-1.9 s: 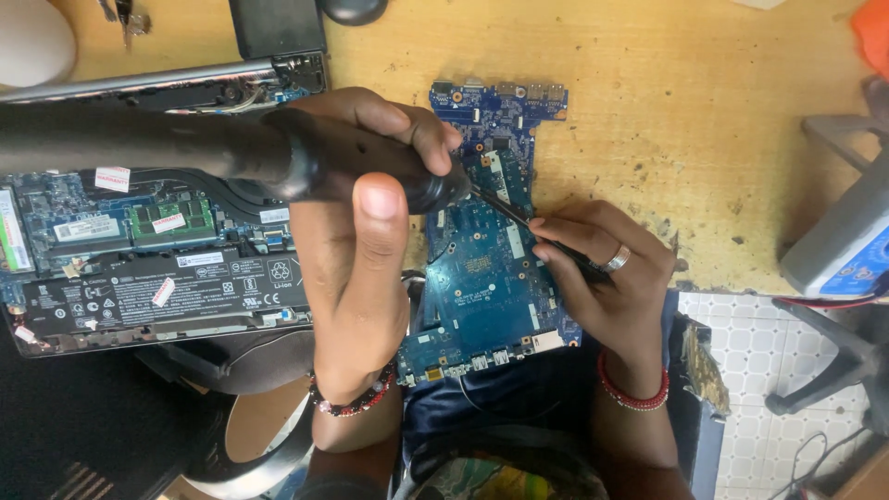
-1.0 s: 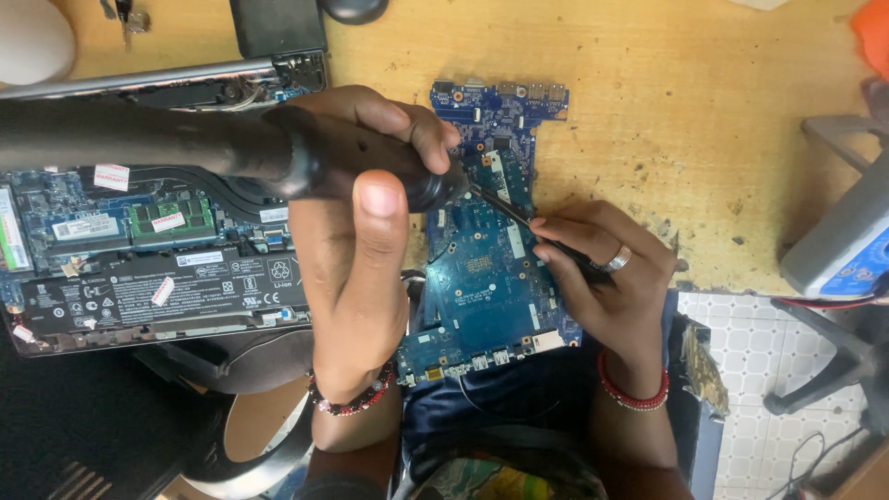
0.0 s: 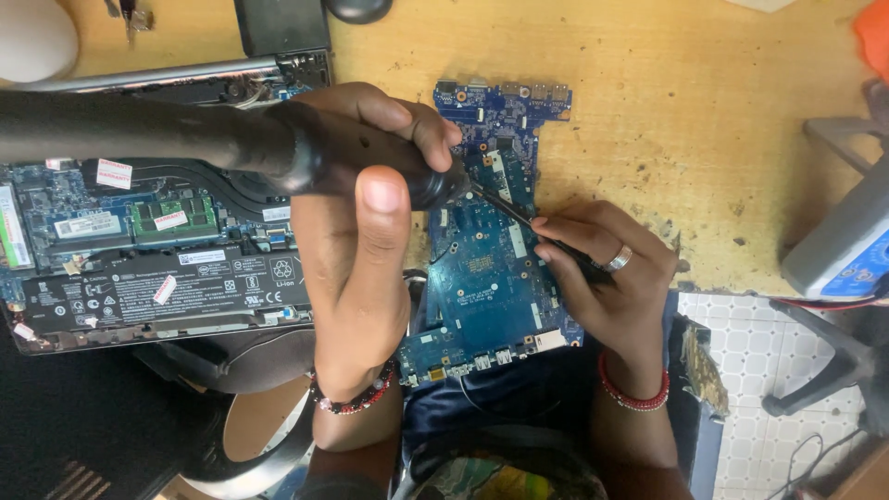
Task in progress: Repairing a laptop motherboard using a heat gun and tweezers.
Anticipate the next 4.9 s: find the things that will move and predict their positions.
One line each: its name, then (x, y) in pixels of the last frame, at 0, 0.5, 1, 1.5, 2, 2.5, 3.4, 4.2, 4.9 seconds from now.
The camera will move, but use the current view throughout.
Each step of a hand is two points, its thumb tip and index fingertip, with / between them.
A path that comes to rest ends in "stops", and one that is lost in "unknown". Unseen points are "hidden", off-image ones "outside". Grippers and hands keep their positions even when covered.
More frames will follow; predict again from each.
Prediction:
black tweezers: (535, 225) (535, 226) (534, 226) (534, 226) (534, 226) (521, 215) (514, 220) stops
right hand: (528, 247)/(537, 229) (528, 248)/(536, 228) (530, 246)/(538, 229) (529, 246)/(535, 231) (527, 242)/(540, 233) (527, 240)/(518, 236) (500, 275)/(511, 237) stops

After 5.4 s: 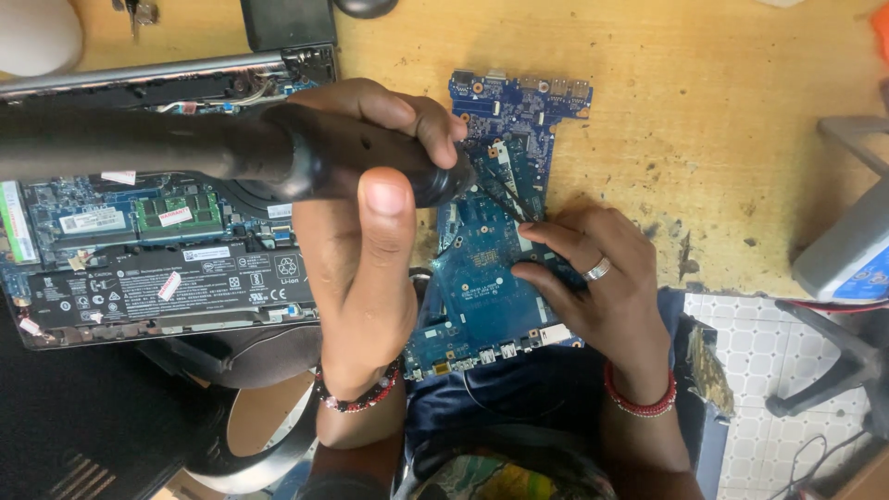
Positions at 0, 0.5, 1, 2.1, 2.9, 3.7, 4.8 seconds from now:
black heat gun: (365, 156) (361, 158) (362, 158) (353, 159) (344, 155) (341, 155) (336, 153)
left hand: (400, 176)/(397, 106) (394, 174)/(389, 106) (397, 175)/(393, 105) (389, 176)/(382, 106) (375, 171)/(375, 101) (376, 173)/(371, 103) (371, 167)/(363, 100)

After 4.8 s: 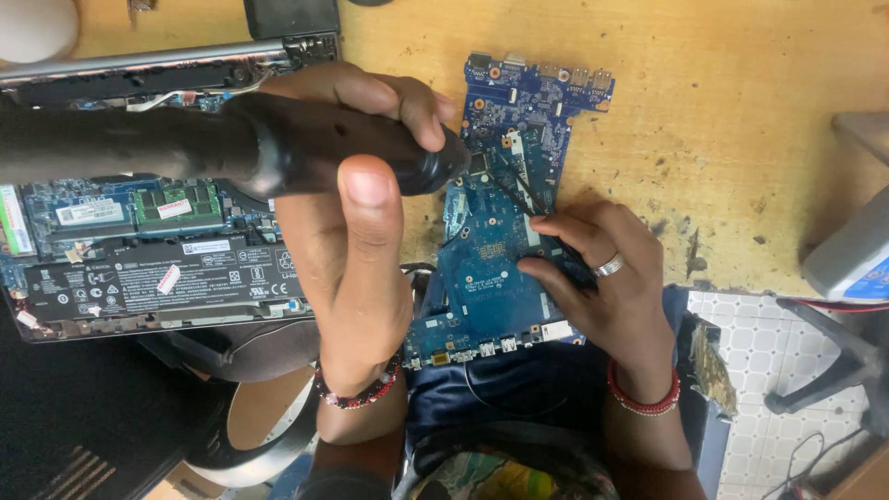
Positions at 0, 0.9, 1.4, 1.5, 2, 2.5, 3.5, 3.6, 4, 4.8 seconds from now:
black heat gun: (343, 144) (345, 146) (338, 145) (345, 148) (372, 152) (371, 148) (364, 149) stops
left hand: (381, 160)/(372, 88) (378, 165)/(376, 94) (375, 162)/(369, 84) (381, 162)/(376, 86) (411, 173)/(407, 93) (412, 170)/(402, 92) (407, 169)/(397, 90) (407, 167)/(398, 89) (401, 167)/(397, 87) (397, 164)/(394, 87)

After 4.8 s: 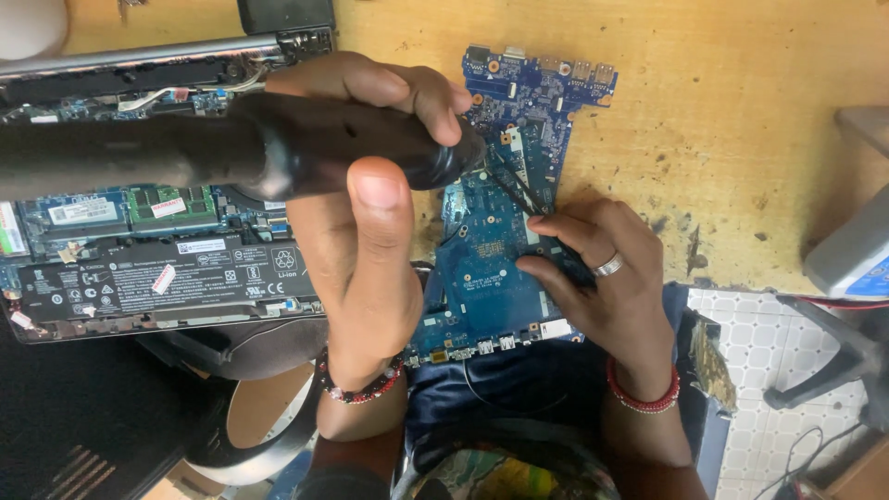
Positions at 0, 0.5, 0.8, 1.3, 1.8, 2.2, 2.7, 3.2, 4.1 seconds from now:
black heat gun: (351, 143) (335, 143) (330, 143) (329, 144) (323, 140) (320, 137) (319, 138) (329, 137) (304, 138)
left hand: (390, 161)/(387, 77) (376, 165)/(364, 75) (364, 158)/(360, 74) (363, 161)/(361, 78) (356, 159)/(357, 73) (354, 154)/(354, 72) (355, 157)/(354, 70) (362, 158)/(363, 75) (326, 157)/(341, 77)

